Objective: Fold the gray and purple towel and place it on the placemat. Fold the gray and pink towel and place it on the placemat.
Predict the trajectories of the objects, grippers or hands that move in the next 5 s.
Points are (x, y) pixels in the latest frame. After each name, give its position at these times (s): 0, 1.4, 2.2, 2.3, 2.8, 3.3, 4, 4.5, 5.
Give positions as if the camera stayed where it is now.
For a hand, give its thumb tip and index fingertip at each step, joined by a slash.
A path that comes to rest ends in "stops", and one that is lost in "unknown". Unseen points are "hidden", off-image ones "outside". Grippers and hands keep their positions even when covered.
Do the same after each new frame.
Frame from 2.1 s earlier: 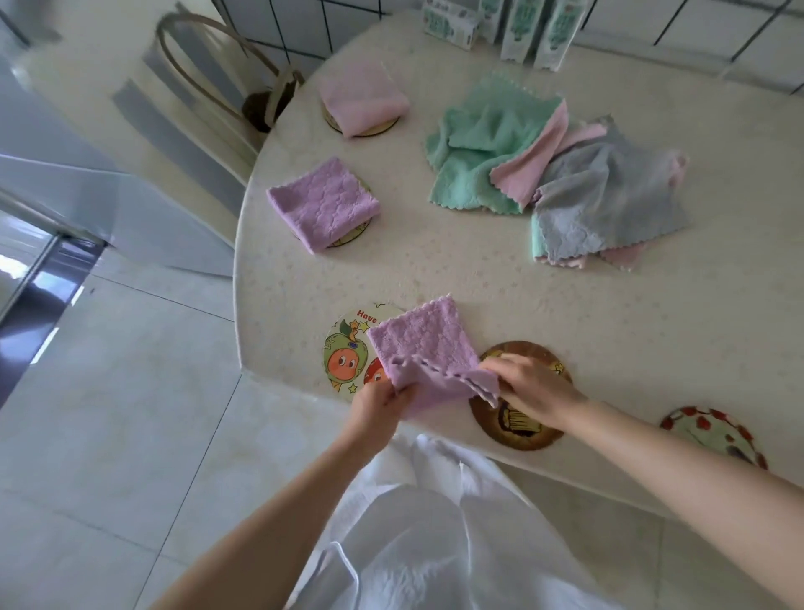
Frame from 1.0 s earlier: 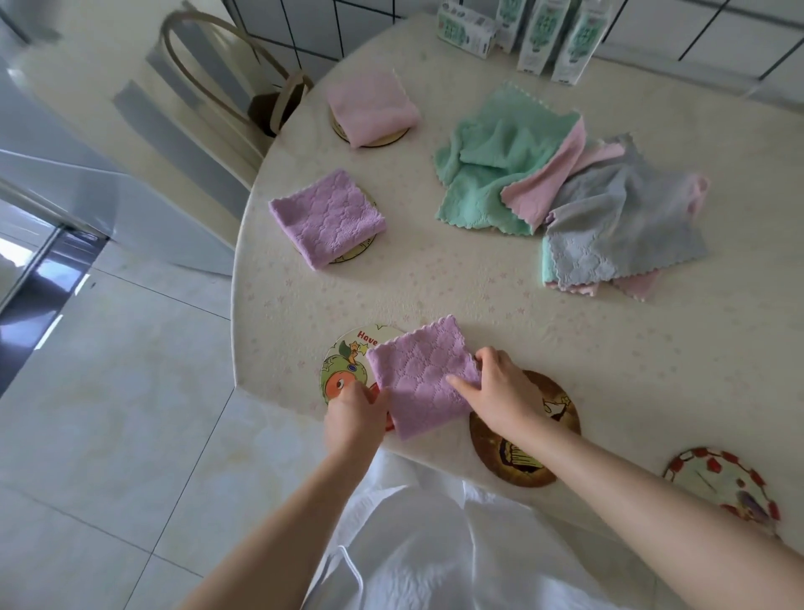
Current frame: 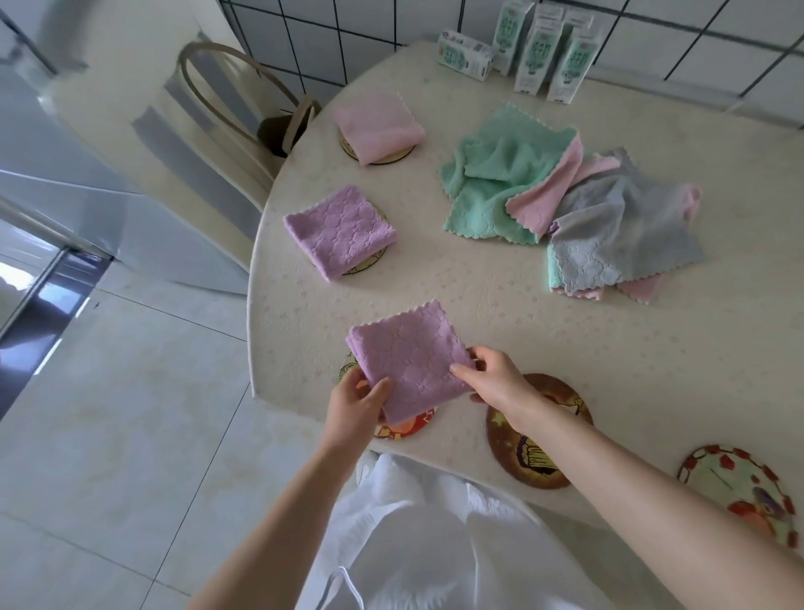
purple quilted towel: (410, 360) (370, 377) stops
gray and pinkish-purple towel: (621, 229) (621, 229) (624, 219) (620, 218) (626, 209) (647, 150) (721, 192) (615, 367) (621, 397)
left hand: (388, 381)/(388, 373) (497, 338)/(487, 340) (605, 291)/(606, 262) (601, 287)/(604, 266) (611, 248)/(599, 253) (627, 137)/(629, 128) (615, 179)/(626, 170) (517, 432)/(531, 421) (514, 441)/(540, 439)
right hand: (452, 364)/(451, 364) (600, 352)/(594, 342) (698, 271)/(680, 252) (691, 272)/(679, 253) (663, 274)/(676, 252) (782, 111)/(757, 117) outside (735, 455)/(710, 441) (729, 474)/(723, 466)

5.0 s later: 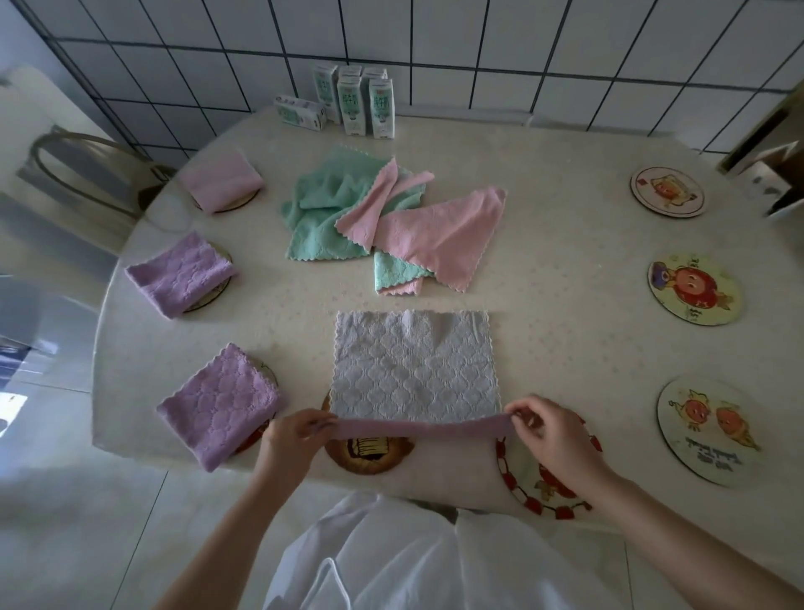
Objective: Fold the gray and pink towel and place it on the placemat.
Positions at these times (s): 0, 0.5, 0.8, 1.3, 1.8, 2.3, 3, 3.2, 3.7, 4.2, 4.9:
gray and pinkish-purple towel: (415, 372) (416, 355) (416, 345) (416, 339) (416, 332) (415, 344) (413, 344) (414, 343) (407, 362) (408, 402) (393, 371)
left hand: (329, 432)/(338, 422) (330, 343)/(334, 336) (337, 328)/(338, 325) (342, 317)/(338, 318) (351, 334)/(353, 319) (380, 415)/(385, 379) (347, 427)/(349, 382) (378, 414)/(384, 370) (458, 422)/(460, 401) (393, 451)/(414, 427) (366, 364)/(373, 383)
right hand: (514, 423)/(506, 416) (508, 338)/(502, 329) (504, 326)/(501, 322) (502, 323)/(499, 319) (490, 329)/(487, 315) (484, 414)/(449, 382) (498, 398)/(476, 381) (488, 379)/(479, 376) (461, 418)/(452, 411) (481, 421)/(433, 409) (426, 361)/(440, 373)

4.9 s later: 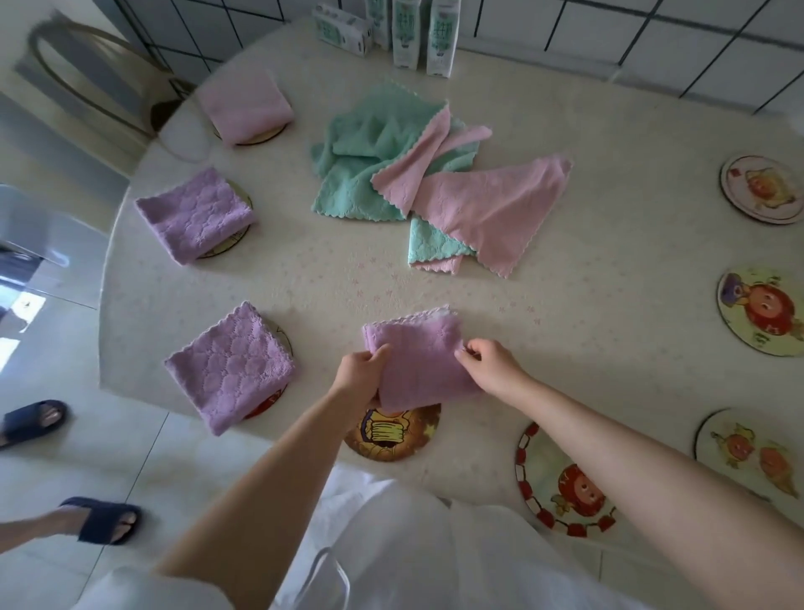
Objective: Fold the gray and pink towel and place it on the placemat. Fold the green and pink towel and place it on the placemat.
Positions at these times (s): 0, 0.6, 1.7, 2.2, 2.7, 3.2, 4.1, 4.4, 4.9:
gray and pinkish-purple towel: (420, 360) (418, 360) (418, 354) (389, 400) (390, 400) (387, 392) stops
green and pink towel: (374, 174) (374, 174) (374, 174) (374, 174) (374, 174) (374, 174) (378, 179) (371, 170) (418, 118)
left hand: (390, 347)/(395, 368) (388, 350)/(391, 371) (391, 354)/(387, 364) (353, 417)/(342, 399) (335, 380)/(330, 377) (344, 265)/(353, 250) (335, 216)/(347, 201) (341, 184)/(337, 187) (359, 121)/(364, 120)
right hand: (455, 351)/(469, 366) (450, 339)/(461, 342) (444, 359)/(456, 365) (428, 405)/(435, 402) (434, 405)/(450, 397) (458, 256)/(455, 255) (405, 181)/(397, 174) (400, 170)/(395, 164) (494, 107)/(481, 100)

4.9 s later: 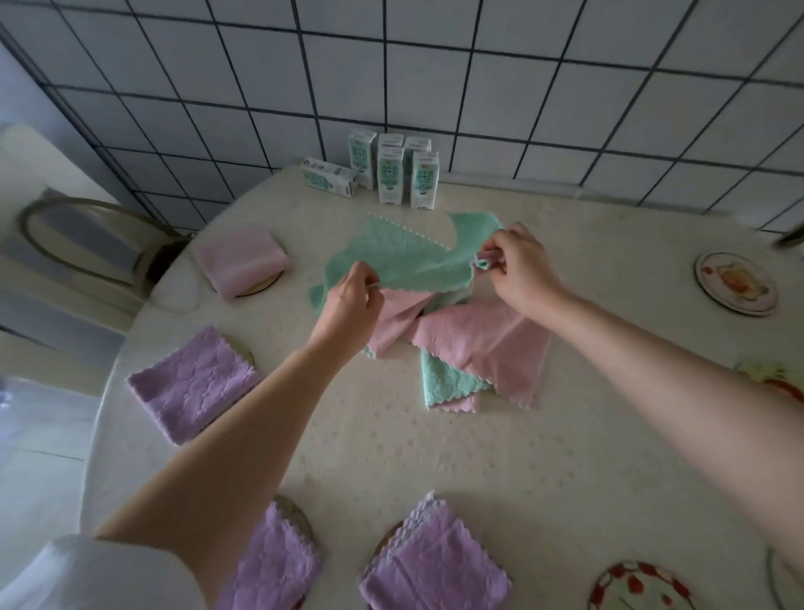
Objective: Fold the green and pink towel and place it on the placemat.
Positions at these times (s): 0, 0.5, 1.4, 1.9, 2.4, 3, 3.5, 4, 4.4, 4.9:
green and pink towel: (425, 274) (567, 364) (678, 585) (674, 556) (639, 513) (631, 507) (653, 515) (637, 511) (644, 512) (673, 566)
left hand: (370, 288)/(374, 285) (514, 430)/(528, 414) outside (560, 539)/(551, 522) (528, 473)/(533, 476) (524, 453)/(513, 462) (603, 578)/(605, 519) outside/(574, 562) (586, 607)/(559, 542) outside
right hand: (498, 263)/(485, 258) (681, 425)/(664, 407) outside (775, 564)/(793, 585) (719, 481)/(723, 496) (708, 468)/(715, 475) (752, 568)/(725, 526) outside/(707, 558) (751, 593)/(715, 568) outside

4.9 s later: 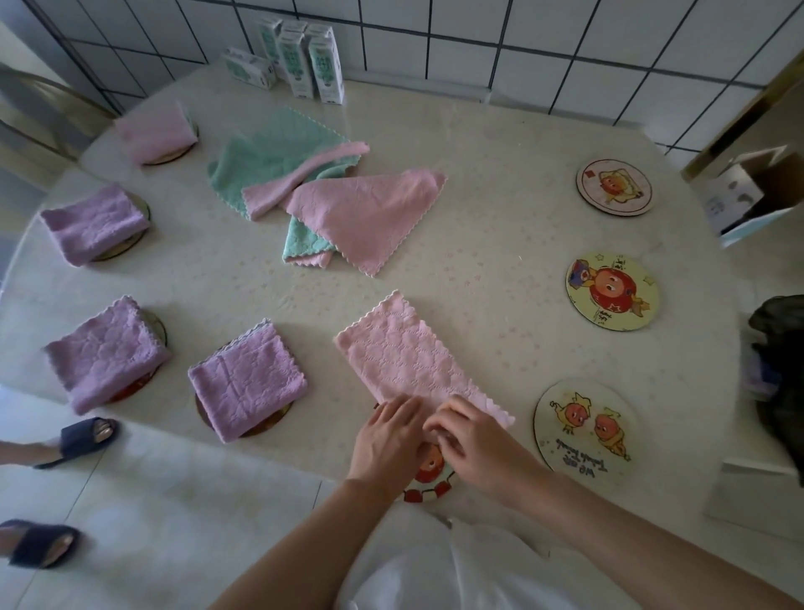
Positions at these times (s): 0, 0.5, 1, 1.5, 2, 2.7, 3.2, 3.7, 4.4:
green and pink towel: (417, 367) (415, 404) (406, 380) (403, 362) (398, 364) (399, 362) (402, 370) (417, 436) (418, 434)
left hand: (429, 448)/(431, 419) (389, 475)/(411, 446) (379, 403)/(372, 429) (374, 358)/(372, 376) (379, 387)/(364, 397) (371, 363)/(362, 375) (378, 378)/(371, 369) (366, 433)/(371, 443) (343, 372)/(341, 369)
right hand: (438, 432)/(424, 429) (494, 431)/(439, 414) (463, 429)/(435, 396) (431, 345)/(446, 361) (420, 355)/(440, 349) (435, 371)/(443, 374) (445, 378)/(445, 378) (465, 432)/(469, 414) (464, 371)/(457, 356)

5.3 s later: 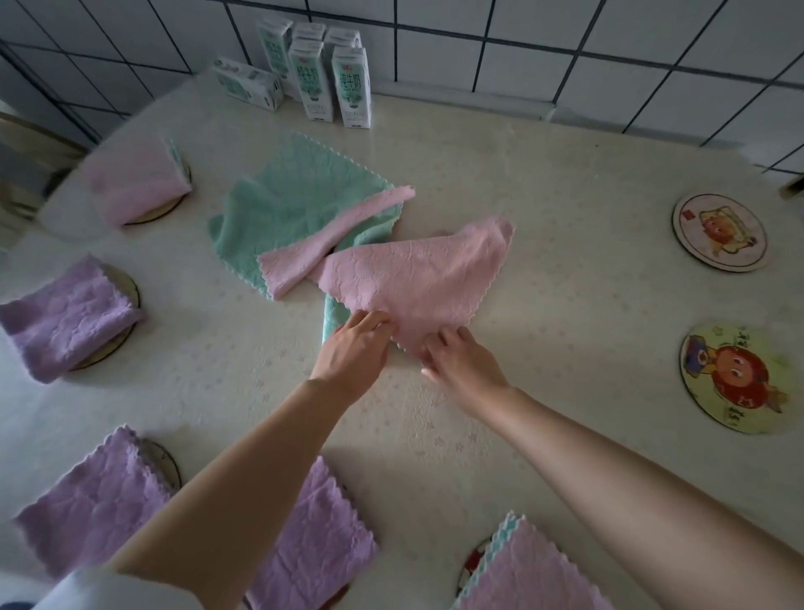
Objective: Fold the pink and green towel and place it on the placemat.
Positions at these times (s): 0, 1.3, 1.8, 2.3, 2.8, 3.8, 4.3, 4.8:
pink and green towel: (417, 279) (504, 290) (683, 457) (714, 549) (689, 503) (643, 454) (673, 467) (662, 466)
left hand: (383, 346)/(393, 332) (371, 302)/(384, 271) (575, 545)/(597, 513) outside (579, 527)/(580, 530) (543, 426)/(537, 428) (628, 510)/(627, 464) (635, 574)/(616, 505)
right hand: (427, 370)/(435, 356) (598, 325)/(613, 293) outside outside outside (738, 405)/(736, 414) (764, 480)/(759, 440) (793, 558)/(732, 508)

